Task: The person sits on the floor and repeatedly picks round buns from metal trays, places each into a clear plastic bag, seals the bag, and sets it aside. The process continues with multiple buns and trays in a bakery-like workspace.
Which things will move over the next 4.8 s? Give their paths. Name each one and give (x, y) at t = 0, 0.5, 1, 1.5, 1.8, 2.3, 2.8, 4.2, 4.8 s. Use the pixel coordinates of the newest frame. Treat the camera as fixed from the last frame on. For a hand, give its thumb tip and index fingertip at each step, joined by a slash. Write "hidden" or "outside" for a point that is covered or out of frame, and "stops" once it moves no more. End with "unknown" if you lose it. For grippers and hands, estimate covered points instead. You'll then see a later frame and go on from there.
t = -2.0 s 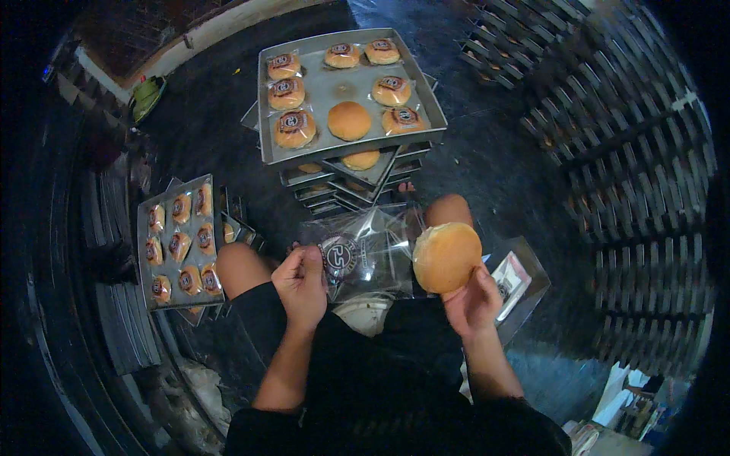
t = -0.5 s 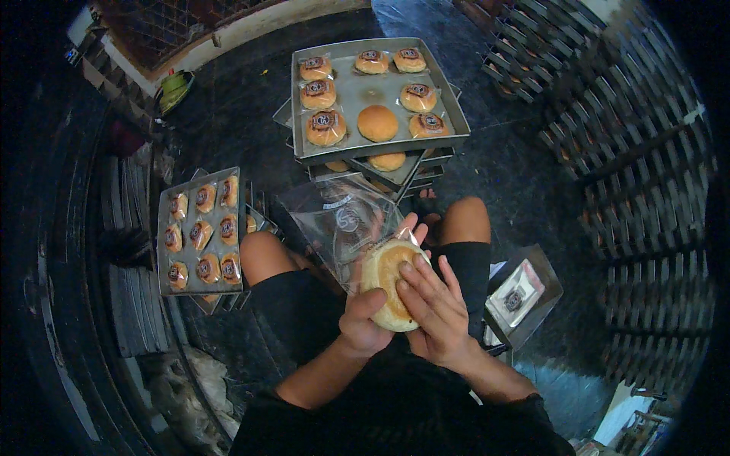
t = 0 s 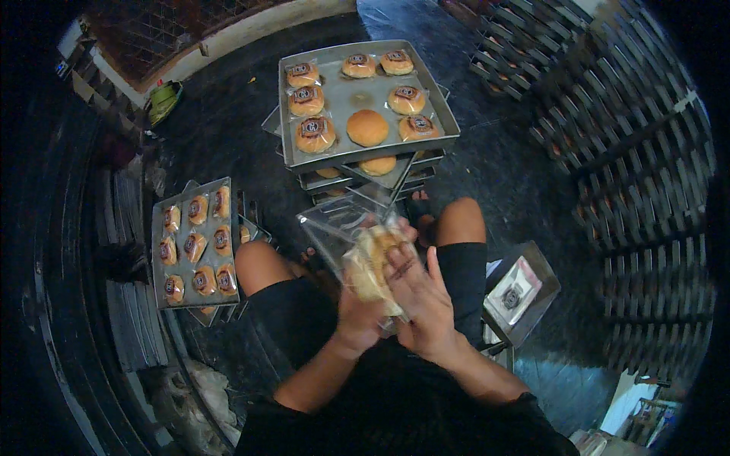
round golden bun: (374, 267) (369, 248) (453, 282) (441, 297) (450, 306) (368, 100) (355, 91) stops
clear plastic bag with logo: (356, 245) (369, 257) (452, 286) (445, 286) (450, 304) (370, 98) (355, 88) stops
round golden bun: (367, 127) (367, 127) (367, 127) (367, 127) (367, 127) (367, 127) (367, 127) (368, 130) (432, 245)
clear plastic bag with logo: hidden hidden hidden hidden hidden hidden (515, 287) (392, 280) (366, 259)
left hand: (398, 301)/(380, 219) (345, 238)/(378, 226) (427, 269)/(427, 257) (426, 254)/(424, 254) (425, 288)/(418, 292) (353, 260)/(345, 245) (386, 285)/(379, 275) (324, 246)/(335, 248) (310, 233)/(326, 239)
right hand: (395, 303)/(386, 273) (384, 335)/(383, 322) (488, 277)/(487, 266) (495, 271)/(494, 277) (470, 322)/(477, 319) (386, 164)/(374, 128) (510, 284)/(512, 278) (363, 137)/(366, 114) (450, 236)/(438, 227)

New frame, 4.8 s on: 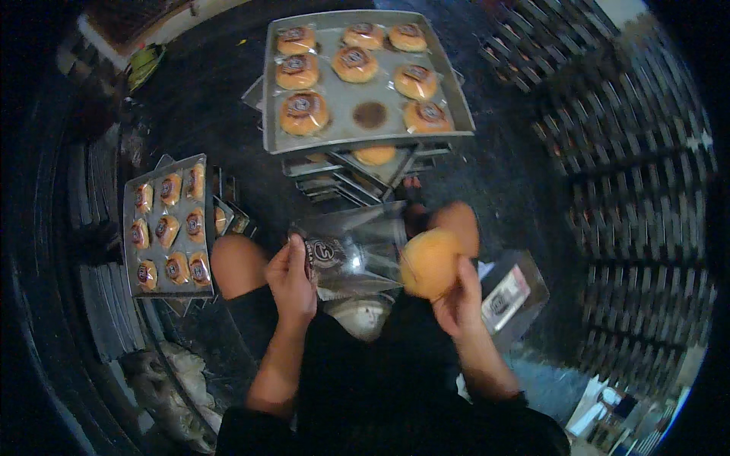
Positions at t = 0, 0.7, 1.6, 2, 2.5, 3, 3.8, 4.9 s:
round golden bun: (355, 64) (355, 64) (355, 64) (355, 64) (355, 64) (355, 64) (355, 64) (153, 192)
clear plastic bag with logo: (355, 62) (355, 62) (355, 62) (355, 62) (355, 62) (355, 62) (355, 62) (152, 191)
round golden bun: (432, 263) (449, 380) (345, 279) (410, 280) (484, 290) (470, 324) (461, 277) (174, 238)
clear plastic bag with logo: (351, 251) (345, 233) (334, 259) (386, 269) (443, 286) (437, 305) (442, 270) (190, 227)
square metal baking tray: (363, 82) (363, 82) (363, 82) (363, 82) (363, 82) (363, 82) (363, 82) (161, 200)
left hand: (293, 239)/(312, 246) (406, 378)/(424, 266) (329, 273)/(366, 241) (367, 263)/(416, 254) (446, 284)/(449, 267) (423, 285)/(420, 279) (381, 257)/(377, 243) (157, 289)/(174, 294)
right hand: (454, 257)/(440, 240) (426, 374)/(440, 362) (361, 336)/(355, 317) (437, 324)/(446, 309) (491, 291)/(492, 282) (491, 306)/(487, 310) (433, 291)/(472, 254) (270, 158)/(272, 152)

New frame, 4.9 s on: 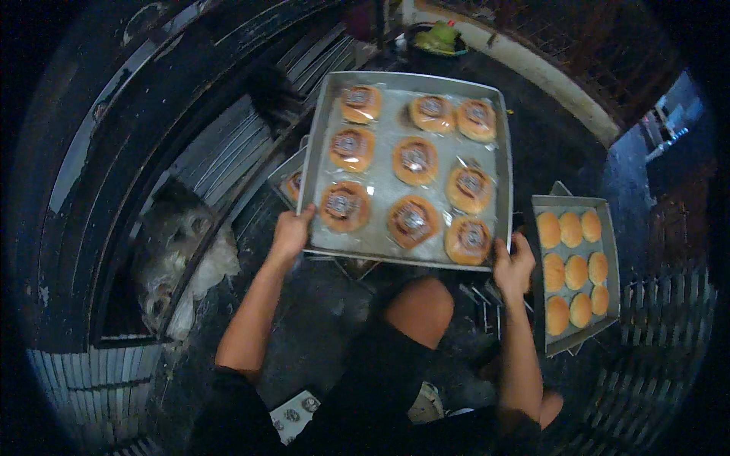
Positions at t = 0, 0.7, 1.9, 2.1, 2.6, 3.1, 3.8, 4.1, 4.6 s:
round golden bun: (415, 161) (351, 175) hidden hidden hidden (351, 169) stops
clear plastic bag with logo: (415, 158) (351, 172) hidden hidden hidden (351, 168) stops
round golden bun: (413, 222) (356, 219) hidden hidden hidden (353, 209) stops
clear plastic bag with logo: (413, 220) (356, 217) hidden hidden hidden (352, 208) stops
square metal baking tray: (408, 171) (357, 178) (378, 183) stops
round golden bun: (557, 316) (557, 316) (557, 316) (557, 316) (557, 316) (557, 316) (543, 322) (531, 398) (505, 423)
clear plastic bag with logo: hidden hidden (479, 445) (484, 443) outside (483, 371) (443, 343) (485, 353) (494, 397)
left hand: (316, 210)/(317, 227) (285, 244)/(290, 247) (453, 454)/(473, 442) outside (521, 446)/(523, 439) (461, 329)/(459, 336) (435, 314)/(443, 320) (475, 322)/(472, 335) (497, 380)/(496, 373)
right hand: (504, 249)/(507, 246) (439, 236)/(430, 238) (482, 448)/(485, 448) (489, 446)/(493, 445) outside (538, 400)/(538, 390) (538, 326)/(557, 313) (533, 405)/(536, 390) (517, 446)/(519, 435)

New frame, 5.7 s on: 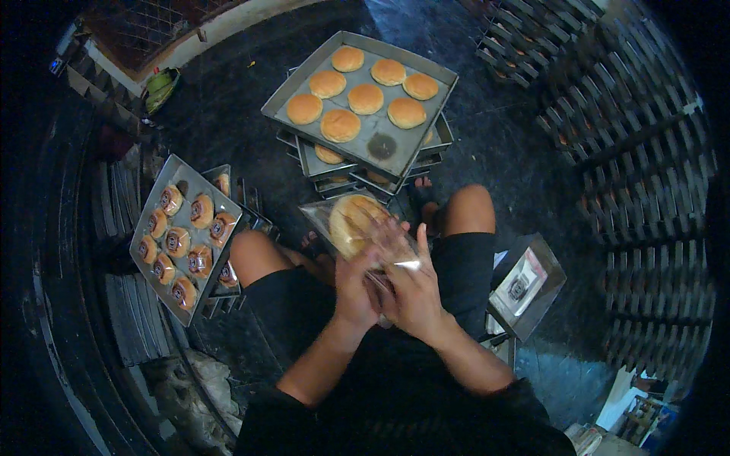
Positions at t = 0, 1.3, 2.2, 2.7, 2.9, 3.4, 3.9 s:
round golden bun: (359, 226) (465, 273) (408, 150) (386, 142) stops
clear plastic bag with logo: (363, 242) (465, 269) (408, 148) (386, 140) stops
clear plastic bag with logo: hidden hidden hidden (524, 287) (523, 280) (453, 237) (328, 225)
left hand: (368, 246)/(378, 213) (449, 249)/(443, 248) (354, 245)/(353, 233) (374, 273)/(372, 264) (411, 268)/(405, 252) (415, 222)/(419, 221) (287, 215)/(297, 215)
right hand: (376, 285)/(368, 259) (502, 262)/(502, 265) (413, 190)/(420, 148) (522, 275)/(527, 270) (525, 274)/(527, 271) (490, 228)/(497, 225) (351, 164)/(355, 174)

